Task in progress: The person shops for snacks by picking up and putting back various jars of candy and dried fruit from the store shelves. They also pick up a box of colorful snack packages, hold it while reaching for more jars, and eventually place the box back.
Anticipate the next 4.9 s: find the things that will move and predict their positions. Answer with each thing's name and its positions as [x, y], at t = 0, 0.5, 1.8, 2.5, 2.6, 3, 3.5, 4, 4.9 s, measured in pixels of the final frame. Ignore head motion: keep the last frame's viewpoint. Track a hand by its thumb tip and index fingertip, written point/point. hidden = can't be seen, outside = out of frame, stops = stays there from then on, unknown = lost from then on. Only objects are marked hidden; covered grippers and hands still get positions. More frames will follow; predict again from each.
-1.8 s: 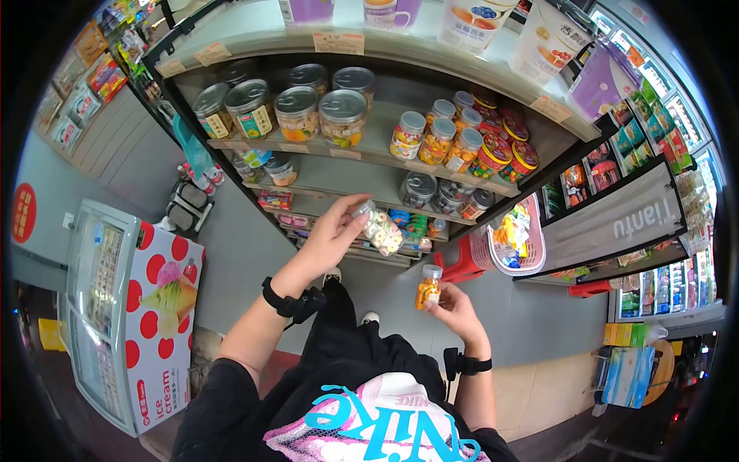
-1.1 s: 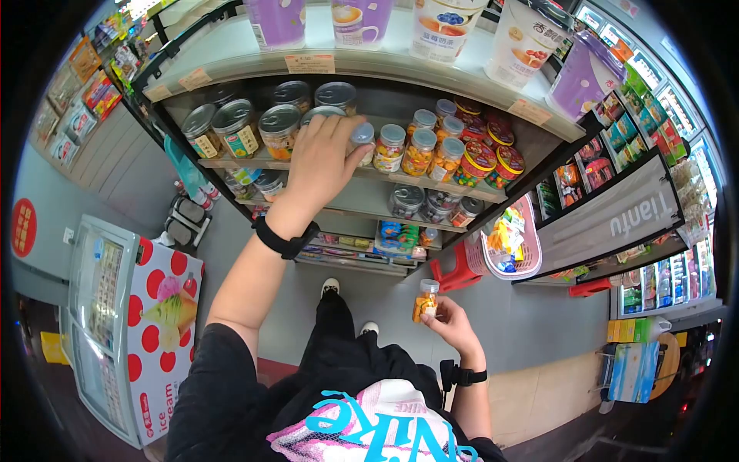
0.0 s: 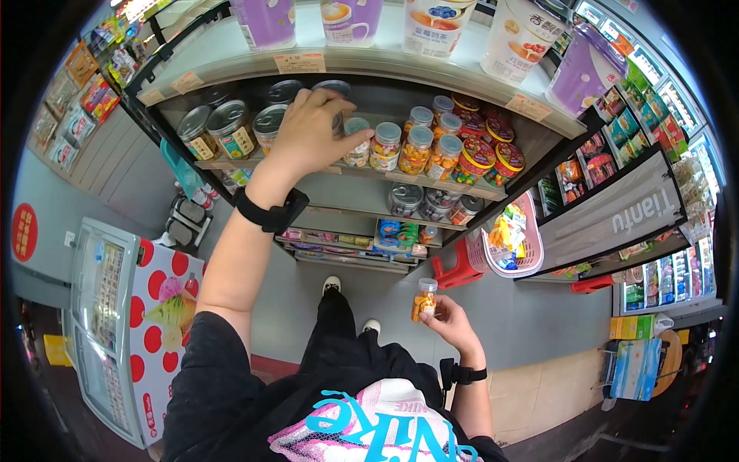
small jar of orange candy: [425, 301] [425, 298] [389, 94] [398, 109] [398, 109] [402, 103] [417, 100] stops
left hand: [359, 133]/[348, 112] [366, 140]/[361, 113] [373, 87]/[369, 73] [403, 112]/[407, 99] [401, 110]/[406, 96] [398, 107]/[405, 94] [401, 105]/[409, 91] [394, 208]/[420, 207] [358, 231]/[353, 216]
right hand: [421, 317]/[425, 302] [421, 315]/[427, 297] [437, 305]/[436, 283] [448, 317]/[445, 296] [449, 317]/[446, 296] [445, 317]/[442, 296] [444, 317]/[443, 297] [448, 315]/[447, 296] [429, 324]/[433, 307]

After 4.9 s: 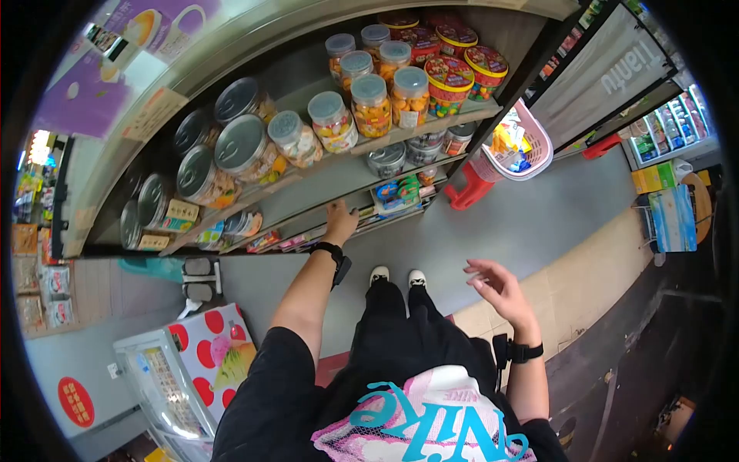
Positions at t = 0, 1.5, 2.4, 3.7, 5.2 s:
small jar of orange candy: hidden [394, 276] [434, 286] [348, 161] [321, 85]
left hand: [355, 207]/[342, 194] [387, 310]/[386, 269] [413, 294]/[423, 274] [339, 219]/[302, 188] [371, 265]/[369, 246]
right hand: [475, 284]/[471, 262] [416, 301]/[410, 263] [447, 314]/[438, 279] [423, 257]/[410, 228] [453, 248]/[444, 228]

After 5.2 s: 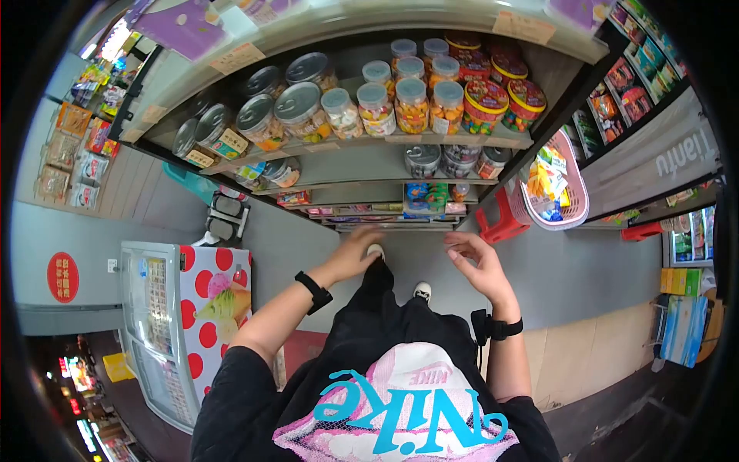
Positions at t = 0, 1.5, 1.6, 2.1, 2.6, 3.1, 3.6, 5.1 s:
small jar of orange candy: hidden hidden hidden hidden hidden hidden [347, 192] [340, 70]
small jar of orange candy: hidden hidden hidden hidden hidden [459, 248] [468, 269] [480, 265]
small jar of orange candy: hidden hidden hidden hidden hidden [459, 268] [467, 289] [476, 289]
left hand: [377, 249]/[381, 232] [335, 196]/[331, 194] [335, 201]/[330, 193] [325, 234]/[319, 206] [321, 236]/[315, 211] [330, 196]/[329, 195] [346, 191]/[340, 186] [338, 77]/[333, 48]
right hand: [451, 255]/[449, 236] [451, 201]/[464, 183] [447, 194]/[458, 186] [455, 192]/[457, 186] [461, 189]/[465, 184] [464, 254]/[469, 242] [471, 275]/[479, 263] [484, 273]/[493, 258]

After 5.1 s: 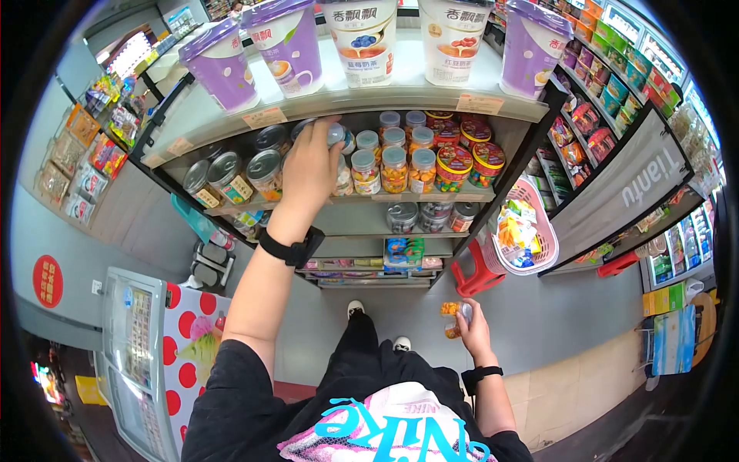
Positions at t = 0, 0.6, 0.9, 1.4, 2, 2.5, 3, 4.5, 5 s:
small jar of orange candy: [341, 137] [358, 125] [361, 124] stops
small jar of orange candy: [455, 308] [459, 309] [460, 310] [463, 311] [458, 310] [440, 292] [403, 292] [340, 140] [340, 143]
small jar of orange candy: [453, 330] [458, 331] [458, 331] [460, 332] [457, 330] [446, 315] [417, 316] [435, 322] [434, 315]
left hand: [339, 143]/[337, 119] [378, 137]/[368, 137] [386, 134]/[374, 149] [362, 134]/[354, 123] [373, 137]/[362, 124] [408, 277]/[417, 258] [404, 309]/[408, 275] [347, 141]/[335, 121] [407, 275]/[422, 252]
right hand: [459, 315]/[467, 301] [464, 316]/[472, 302] [465, 316]/[472, 303] [468, 318]/[474, 304] [464, 315]/[471, 302] [451, 300]/[457, 280] [417, 303]/[423, 271] [435, 310]/[438, 295] [427, 311]/[441, 279]

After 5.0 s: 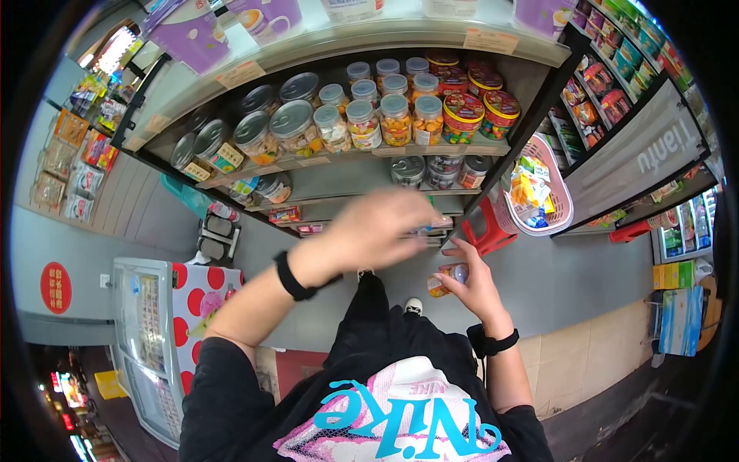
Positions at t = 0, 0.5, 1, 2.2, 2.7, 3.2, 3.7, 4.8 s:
small jar of orange candy: [446, 281] [428, 273] [352, 141] [337, 76] stops
left hand: [414, 238]/[431, 211] [426, 294]/[428, 263] [341, 152]/[321, 126] [338, 70]/[322, 52] [348, 73]/[333, 69] [393, 298]/[401, 283] [381, 287]/[384, 277] [406, 238]/[406, 239]
right hand: [438, 276]/[453, 241] [417, 278]/[434, 232] [453, 273]/[453, 256] [451, 286]/[452, 273] [451, 288]/[452, 274] [456, 289]/[457, 276] [455, 291]/[456, 277] [469, 305]/[472, 293]

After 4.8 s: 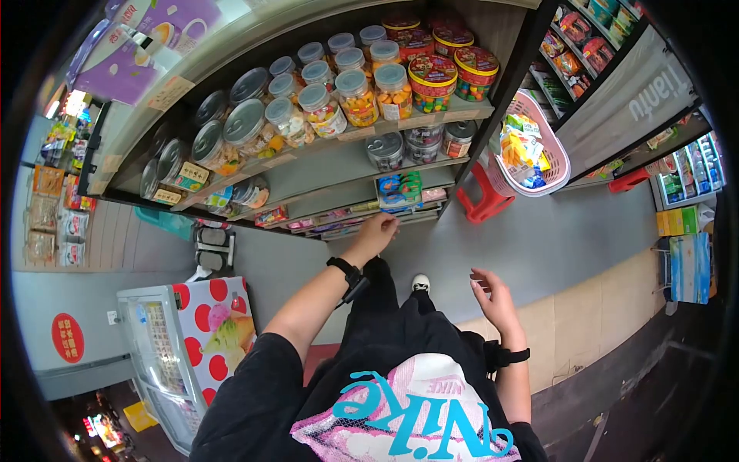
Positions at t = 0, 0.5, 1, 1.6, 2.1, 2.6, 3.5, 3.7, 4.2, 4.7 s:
can with blue-green label: [219, 198] [219, 198] [210, 200] [260, 181] [282, 178] stops
left hand: [396, 221]/[396, 222] [337, 216]/[334, 215] [223, 185]/[195, 196] [275, 177]/[242, 178] [302, 179]/[268, 172] [293, 192]/[274, 159] [257, 199]/[229, 179] [268, 203]/[246, 184] [375, 213]/[375, 213] [381, 196]/[380, 197]
right hand: [473, 284]/[475, 270] [468, 282]/[468, 267] [458, 277]/[458, 262] [459, 277]/[460, 261] [459, 277]/[459, 262] [457, 274]/[457, 260] [453, 274]/[453, 260] [458, 275]/[458, 262] [466, 285]/[467, 272] [478, 303]/[481, 290]

